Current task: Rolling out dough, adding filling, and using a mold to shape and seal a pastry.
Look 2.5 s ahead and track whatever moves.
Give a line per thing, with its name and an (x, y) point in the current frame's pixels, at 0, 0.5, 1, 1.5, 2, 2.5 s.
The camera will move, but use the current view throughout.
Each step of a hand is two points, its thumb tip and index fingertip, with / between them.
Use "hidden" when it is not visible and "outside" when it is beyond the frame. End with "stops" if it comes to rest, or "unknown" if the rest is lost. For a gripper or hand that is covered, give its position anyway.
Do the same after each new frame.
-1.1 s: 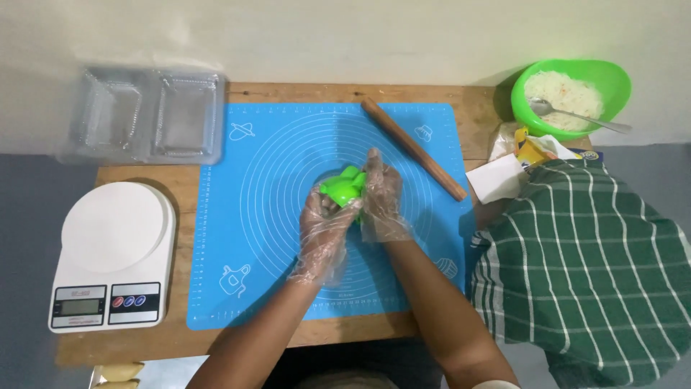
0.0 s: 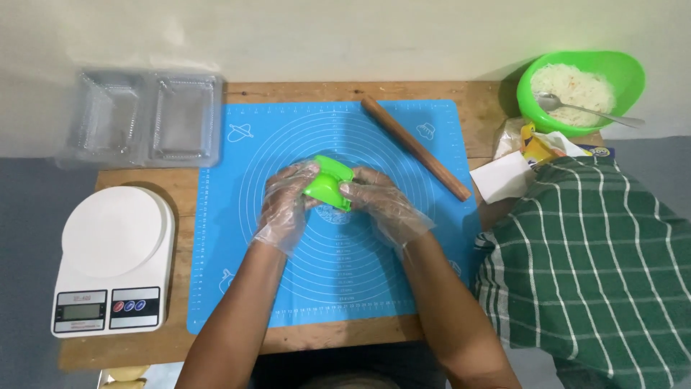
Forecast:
green plastic pastry mold: (329, 183) (329, 183) (324, 178) (330, 171) stops
left hand: (319, 163)/(315, 160) (326, 157)/(324, 157) (343, 158)/(319, 138) (338, 188)/(328, 140) (344, 187)/(325, 145) (345, 185)/(327, 140)

